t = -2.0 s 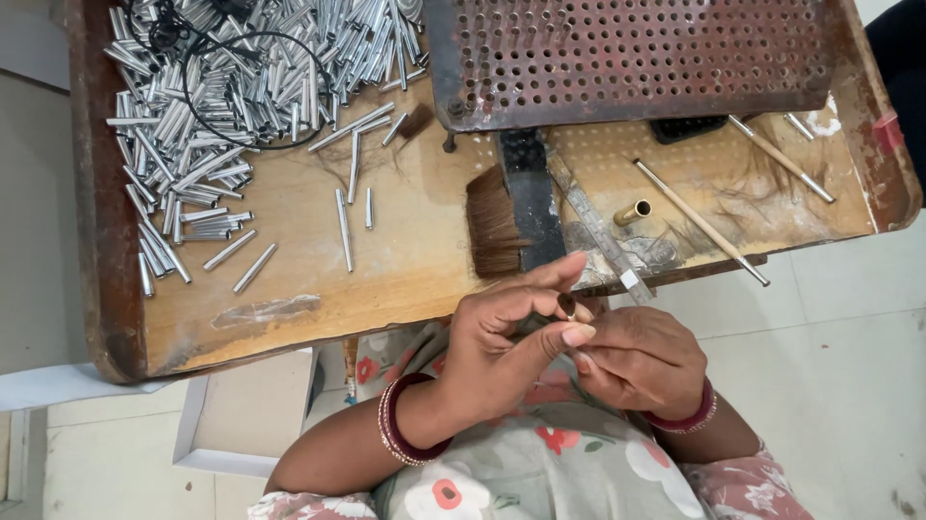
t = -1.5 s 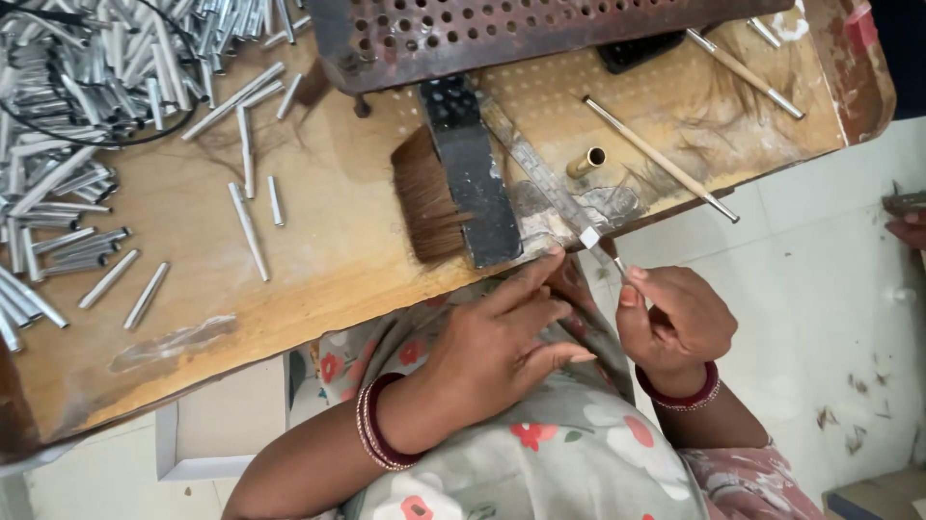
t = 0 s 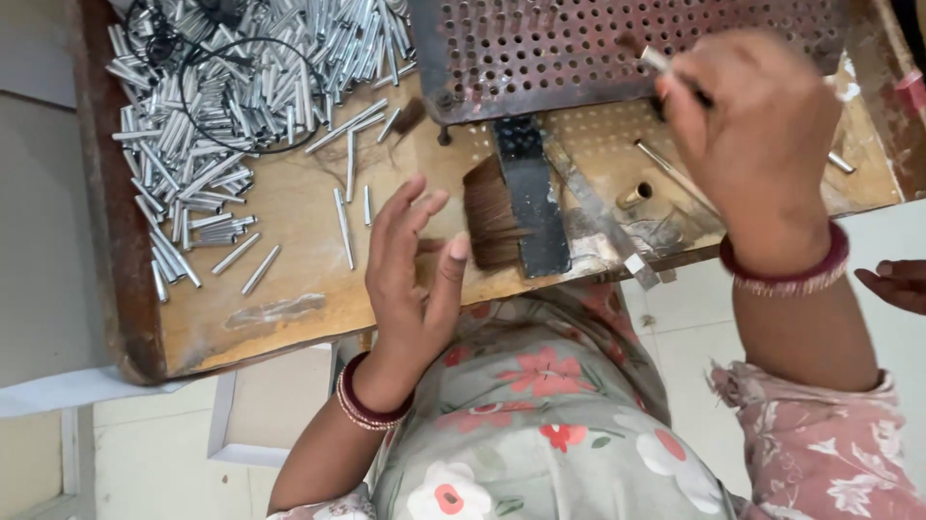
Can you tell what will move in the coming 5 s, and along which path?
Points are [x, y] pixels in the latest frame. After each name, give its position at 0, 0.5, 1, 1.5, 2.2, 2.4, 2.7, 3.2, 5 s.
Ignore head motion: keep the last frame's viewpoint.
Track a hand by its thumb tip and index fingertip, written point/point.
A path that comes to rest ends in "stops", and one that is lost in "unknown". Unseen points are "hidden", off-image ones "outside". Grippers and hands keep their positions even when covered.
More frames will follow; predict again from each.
silver ferrule with brown bristles: [655, 59] hidden hidden hidden hidden outside stops
left hand: [461, 238]/[437, 190] [493, 266]/[445, 179] [423, 256]/[397, 177] outside/[479, 391] [449, 465]/[449, 385] [452, 465]/[442, 389] [454, 446]/[435, 380] [630, 480]/[561, 373] [323, 361]/[354, 374]
right hand: [679, 84]/[685, 74] [544, 258]/[558, 222] [628, 233]/[574, 159] [739, 273]/[691, 192] [717, 273]/[667, 198] [718, 287]/[671, 204] [718, 283]/[667, 203] [739, 274]/[694, 202] unknown

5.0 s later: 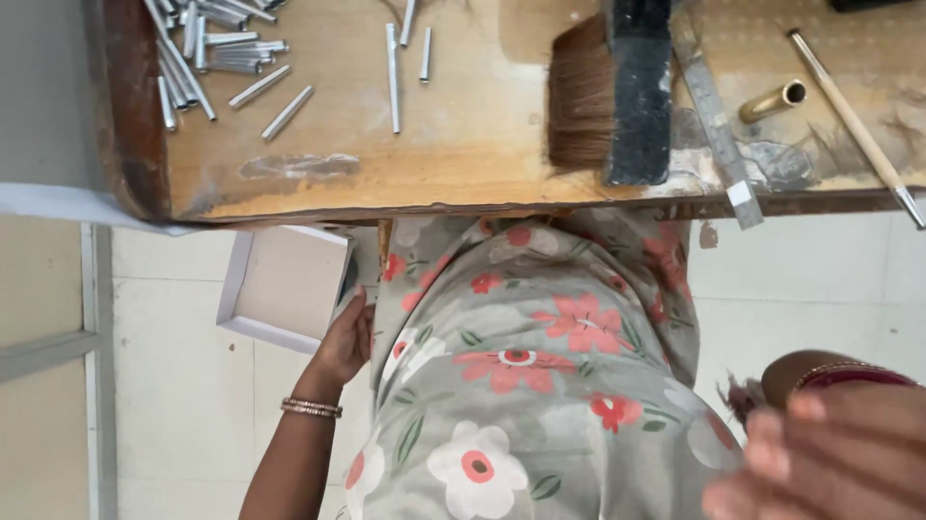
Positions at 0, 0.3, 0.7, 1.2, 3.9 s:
left hand: [362, 292]/[389, 311] [402, 204]/[407, 191] [506, 328]/[519, 305] [503, 282]/[510, 292] outside/[549, 510]

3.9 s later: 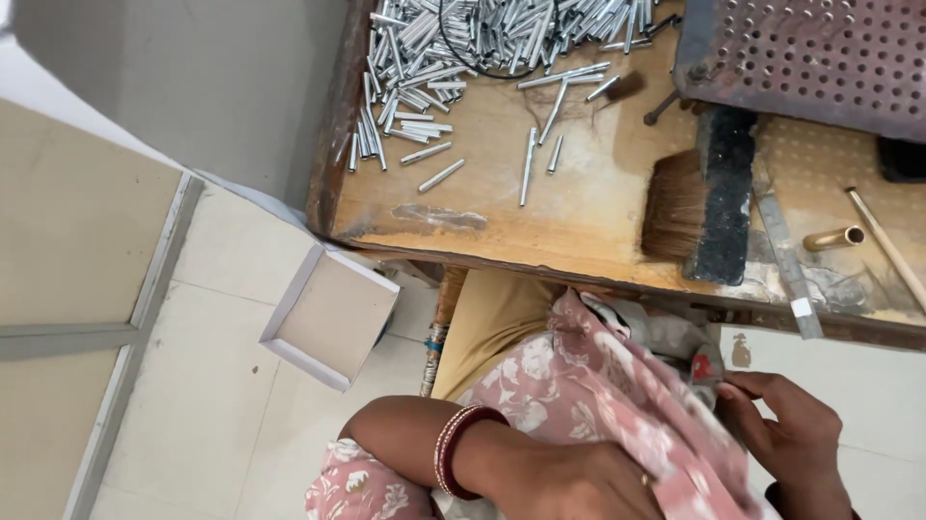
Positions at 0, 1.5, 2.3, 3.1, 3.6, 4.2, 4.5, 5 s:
left hand: outside [507, 302]/[538, 248] [554, 288]/[558, 259] [442, 243]/[446, 229] [595, 347]/[617, 288] [668, 292]/[654, 168] [615, 225]/[603, 151] [616, 259]/[625, 208]
right hand: [726, 383]/[734, 370] [678, 289]/[688, 265] [707, 307]/[704, 293] [748, 371]/[755, 366] [866, 448]/[902, 416] [706, 298]/[735, 278] [678, 267]/[698, 255] [647, 245]/[659, 245]

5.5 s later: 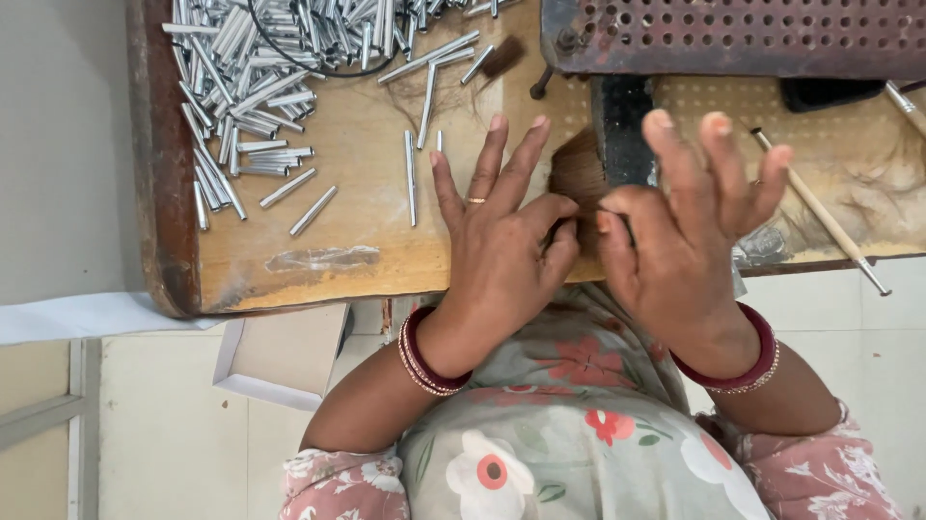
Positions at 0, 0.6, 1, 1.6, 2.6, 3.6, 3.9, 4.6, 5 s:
tuft of brown bristles: [586, 220] [686, 289] [800, 206] [766, 192] [762, 175] [746, 178] [786, 192] [756, 280] [733, 266]
small brass tube: [749, 188] [749, 188] [749, 188] hidden [764, 174] [750, 183] stops
left hand: [567, 232]/[567, 217] [664, 279]/[650, 289] [681, 214]/[664, 134] [721, 199]/[816, 95] [542, 193]/[540, 206] [554, 203]/[550, 200] [641, 224]/[634, 204] [726, 271]/[714, 279] [697, 268]/[686, 263]
right hand: [613, 213]/[623, 214] [658, 297]/[673, 260] [825, 201]/[807, 216] [763, 196]/[772, 183] [721, 187]/[757, 169] [742, 173]/[761, 180] [818, 189]/[801, 199] [748, 300]/[751, 245] [739, 268]/[747, 262]

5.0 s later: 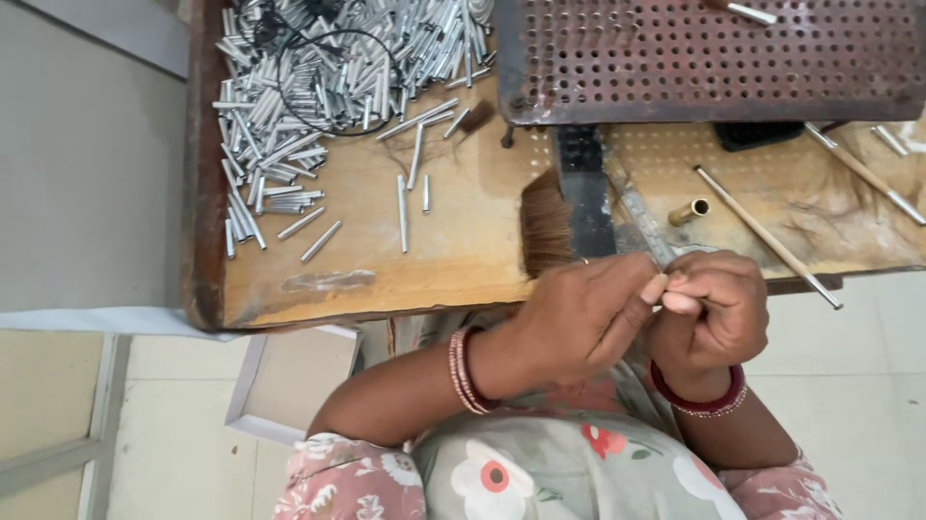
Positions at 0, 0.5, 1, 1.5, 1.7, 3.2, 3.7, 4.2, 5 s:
short silver ferrule: [425, 194] [527, 263] [638, 339] [626, 303] [625, 307] [584, 286] [538, 252] [560, 263] [618, 331]
tuft of brown bristles: [670, 282] [705, 267] [660, 294] [645, 310] hidden hidden hidden [530, 246] hidden
wooden stick with metal tips: [767, 237] [767, 237] [767, 237] [767, 237] [767, 237] [767, 237] [656, 311] [661, 301] [770, 177]
left hand: [637, 284]/[628, 281] [400, 199]/[399, 175] [623, 345]/[632, 334] [600, 309]/[609, 290] [598, 311]/[609, 294] [582, 299]/[584, 280] [536, 258]/[538, 249] [558, 269]/[550, 268] [588, 315]/[591, 310]
right hand: [674, 283]/[686, 279] [717, 266]/[719, 261] [678, 290]/[674, 286] [662, 308]/[658, 296] [647, 305]/[659, 297] [695, 254]/[714, 235] [654, 309]/[677, 302] [657, 293]/[678, 283] [618, 345]/[626, 319]

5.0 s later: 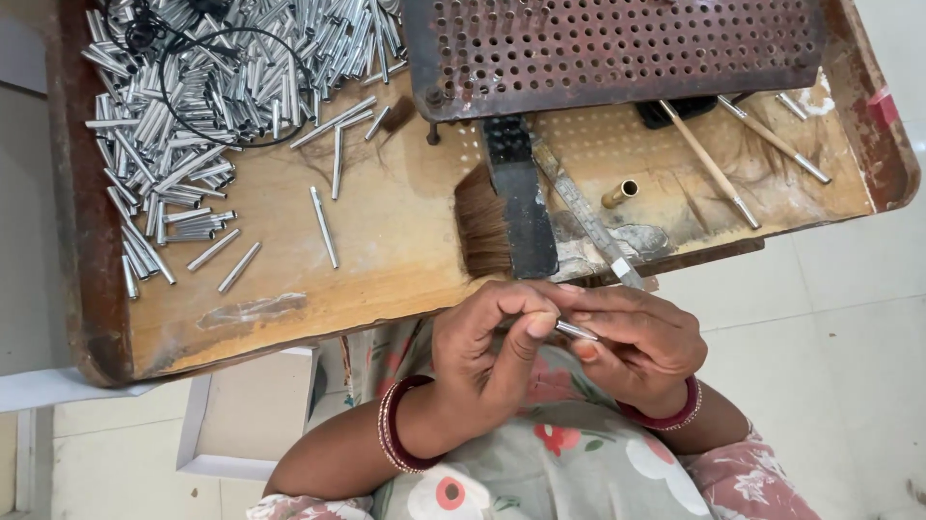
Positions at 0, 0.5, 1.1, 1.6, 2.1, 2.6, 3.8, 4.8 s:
short silver ferrule: [574, 329] [560, 354] [578, 336] [670, 303] [656, 310] hidden hidden hidden
tuft of brown bristles: hidden hidden [552, 316] [654, 281] [639, 290] hidden hidden hidden
tuft of brown bristles: hidden hidden hidden hidden hidden hidden [508, 260] [667, 192]
left hand: [543, 317]/[546, 311] [512, 300]/[520, 303] [583, 343]/[572, 331] [594, 358]/[595, 300] [600, 349]/[587, 316] [458, 307]/[450, 239] [486, 280]/[480, 262] [573, 217]/[530, 138]
right hand: [577, 342]/[582, 314] [572, 357]/[578, 337] [577, 363]/[591, 337] [670, 309]/[687, 309] [667, 313]/[664, 306] [695, 119]/[710, 97] [529, 265]/[542, 258] [686, 189]/[684, 199]

